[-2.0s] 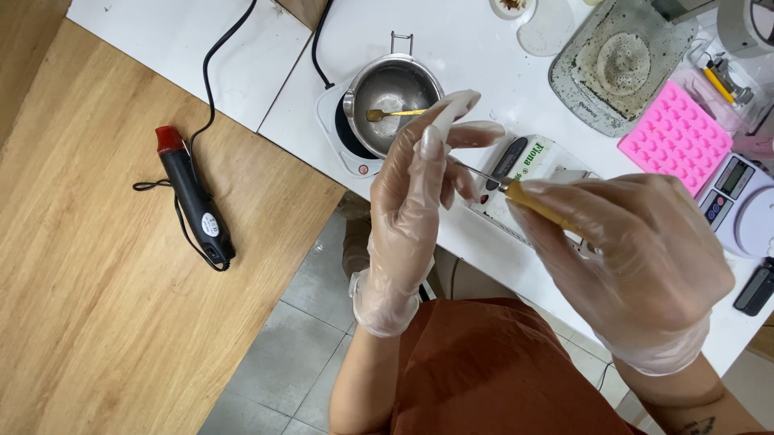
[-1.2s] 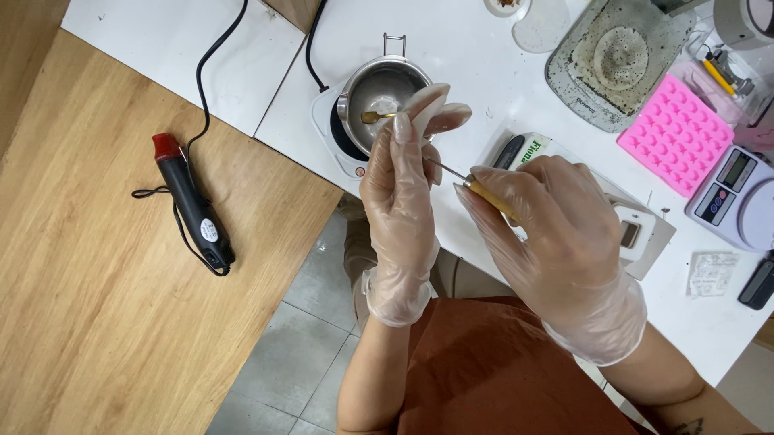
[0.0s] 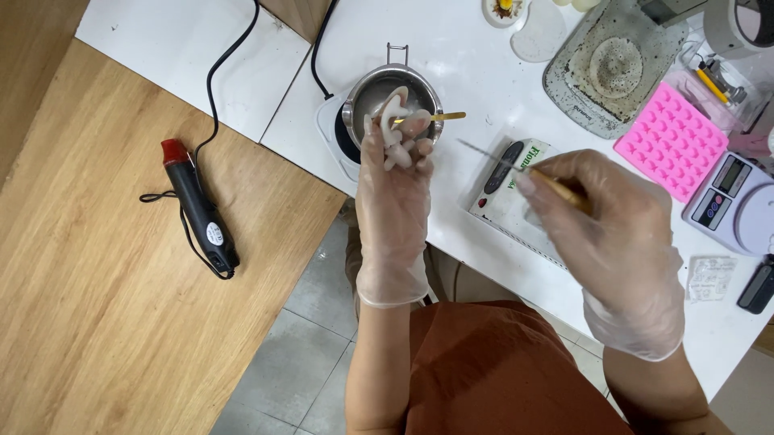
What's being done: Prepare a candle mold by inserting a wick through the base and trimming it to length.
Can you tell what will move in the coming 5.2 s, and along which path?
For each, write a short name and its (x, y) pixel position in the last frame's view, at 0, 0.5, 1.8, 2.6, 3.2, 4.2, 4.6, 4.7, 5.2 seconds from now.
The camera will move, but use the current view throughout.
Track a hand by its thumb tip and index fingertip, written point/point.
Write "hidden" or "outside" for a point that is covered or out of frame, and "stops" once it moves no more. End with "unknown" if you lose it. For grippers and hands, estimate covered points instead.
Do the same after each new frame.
wooden-handled awl: (544, 181) (631, 188) (618, 263) (622, 248) (624, 237) stops
white wax piece: (394, 128) (405, 141) (603, 268) (602, 290) (601, 289) (387, 75) (411, 77) (415, 80) (431, 82)
left hand: (365, 129)/(397, 99) (379, 141)/(405, 98) (604, 261)/(622, 236) (625, 276)/(628, 273) (598, 267)/(614, 269) (371, 66)/(386, 57) (413, 55)/(427, 55) (408, 49)/(436, 54) (452, 99)/(453, 62)
right hand: (521, 189)/(528, 186) (643, 193)/(624, 201) (627, 265)/(646, 259) (621, 270)/(607, 260) (614, 294)/(619, 270) (424, 64)/(425, 52) (423, 41)/(404, 37) (433, 50)/(414, 46) (449, 84)/(436, 66)

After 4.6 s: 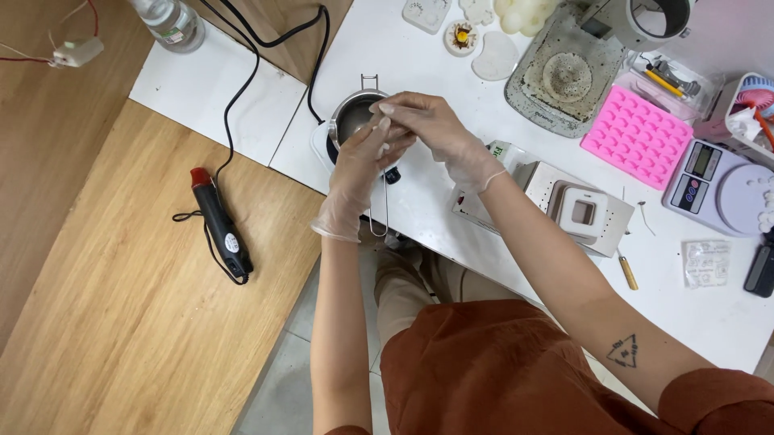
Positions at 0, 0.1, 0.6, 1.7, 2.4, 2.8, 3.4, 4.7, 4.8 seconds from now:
white wax piece: (383, 135) (384, 137) (389, 137) (427, 133) (664, 250) (682, 283) (680, 279) (663, 248) (641, 252)
small white wax fragment: hidden hidden hidden hidden (419, 189) (462, 204) (490, 241) (522, 269) (522, 274)
left hand: (382, 119)/(398, 117) (374, 115)/(404, 116) (405, 149)/(412, 121) (425, 166)/(421, 122) (438, 196)/(429, 155) (474, 205)/(475, 172) (489, 227)/(502, 213) (519, 277)/(528, 232) (516, 287)/(526, 239)
right hand: (385, 108)/(375, 106) (392, 114)/(381, 112) (408, 138)/(401, 125) (452, 137)/(436, 136) (708, 287)/(684, 256) (722, 324)/(722, 296) (722, 315)/(710, 284) (709, 290)/(719, 254) (693, 290)/(704, 263)

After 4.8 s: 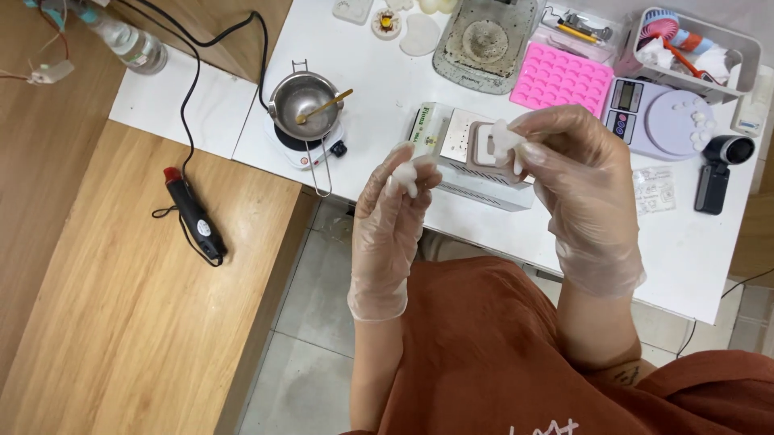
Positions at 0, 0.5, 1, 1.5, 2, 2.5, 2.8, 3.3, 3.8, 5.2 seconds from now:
white wax piece: (505, 141) (478, 160) (444, 142) (431, 151) (407, 165) (313, 96) (309, 102) (303, 111) stops
small white wax fragment: (405, 176) (412, 180) (404, 155) (407, 164) hidden hidden hidden hidden hidden hidden
black hot plate knob: (337, 149) (337, 149) (337, 149) (337, 149) (337, 149) (337, 149) (337, 149) (337, 149) (339, 135) (336, 133)
left hand: (396, 184)/(408, 149) (409, 195)/(410, 152) (420, 177)/(384, 126) (426, 180)/(395, 135) (415, 171)/(405, 151) (320, 99)/(311, 93) (309, 102)/(282, 99) (304, 152)/(330, 147) (299, 155)/(325, 147) (308, 173)/(327, 167)
right hand: (524, 148)/(528, 125) (503, 160)/(499, 141) (465, 137)/(449, 127) (452, 149)/(439, 141) (421, 170)/(413, 153) (396, 165)/(391, 151) (401, 162)/(399, 153) (348, 148)/(358, 143) (346, 134)/(345, 143) (352, 129)/(335, 149)

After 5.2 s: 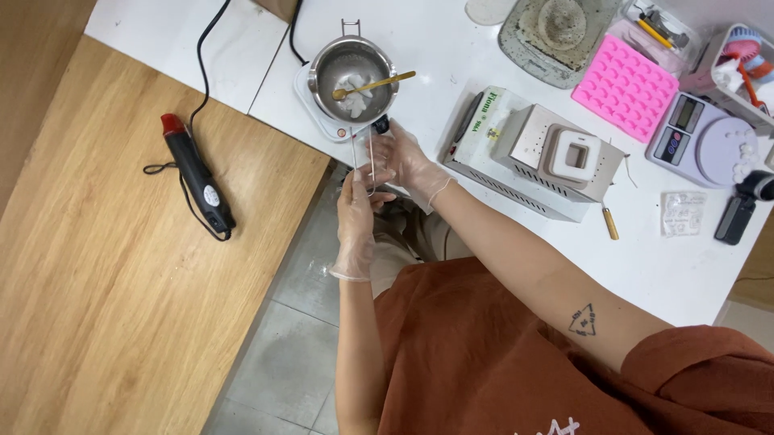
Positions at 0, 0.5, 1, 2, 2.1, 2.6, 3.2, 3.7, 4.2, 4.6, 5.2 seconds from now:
black hot plate knob: (381, 124) (412, 170) stops
left hand: (356, 173)/(373, 167) (361, 173)/(357, 167) outside/(753, 195) (640, 218)/(590, 161) (576, 214)/(524, 171) (471, 267)/(429, 234) unknown
right hand: (394, 120)/(368, 138) (485, 218)/(463, 237) (642, 223)/(623, 216) (633, 213)/(616, 213) (649, 206)/(628, 207) (676, 155)/(656, 146) unknown

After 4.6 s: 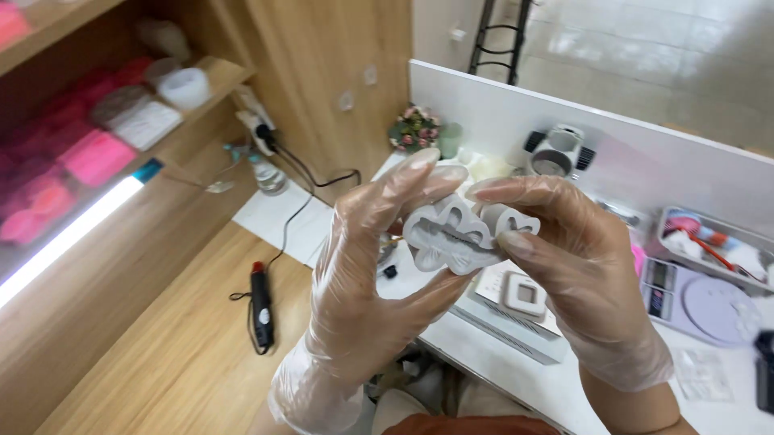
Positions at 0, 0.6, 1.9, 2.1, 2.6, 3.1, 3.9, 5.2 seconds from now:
gray silicone mold: (466, 236) (759, 347) (604, 336) (601, 333) (592, 320) stops
square white and taupe frame: (524, 294) (524, 294) (546, 320) (551, 319) (558, 303) stops
candle wick with metal tab: (709, 327) (709, 327) (709, 327) (709, 327) (709, 327) (709, 327) hidden (633, 349)
left hand: (480, 265)/(417, 163) (579, 349)/(565, 280) (544, 354)/(546, 288) (544, 356)/(545, 293) (524, 359)/(512, 305) (499, 372)/(478, 320) (505, 369)/(486, 323) (543, 384)/(530, 356)
right hand: (502, 238)/(491, 197) (757, 360)/(750, 362) (597, 356)/(601, 357) (593, 355)/(599, 353) (604, 360)/(608, 351) (653, 376)/(665, 375) (669, 373)/(664, 359) (621, 363)/(613, 354)

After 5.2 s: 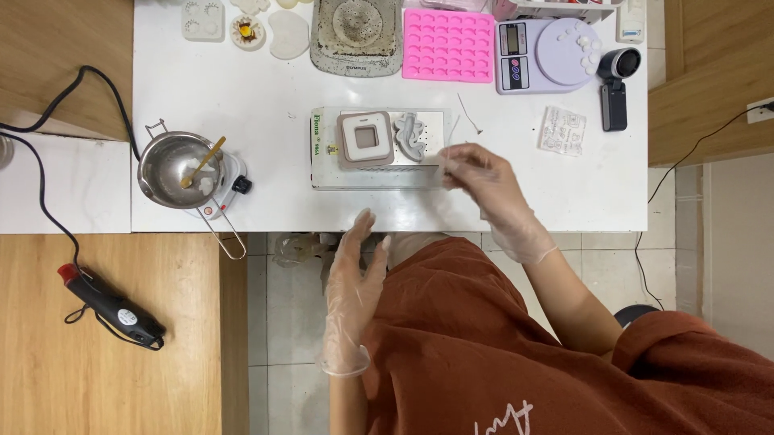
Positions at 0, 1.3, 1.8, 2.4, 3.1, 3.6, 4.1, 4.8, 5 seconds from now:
candle wick with metal tab: (445, 167) (374, 237) (380, 231) (390, 230) (360, 188) (384, 188) (373, 186) (360, 194) (371, 199)
candle wick with metal tab: (468, 114) (468, 114) (468, 114) (468, 114) (470, 99) (404, 174) (393, 183) (378, 207) (381, 208)
left hand: (384, 240)/(365, 212) (382, 243)/(389, 244) (385, 241)/(392, 245) (383, 243)/(395, 251) (373, 206)/(379, 204) (393, 208)/(403, 206) (388, 210)/(395, 208) (373, 214)/(377, 205) (379, 214)/(388, 211)
right hand: (451, 164)/(443, 157) (387, 218)/(385, 224) (394, 209)/(396, 210) (421, 179)/(419, 187) (477, 117)/(484, 117) (411, 191)/(414, 193) (403, 205)/(404, 206) (385, 227)/(384, 213) (391, 222)/(390, 213)

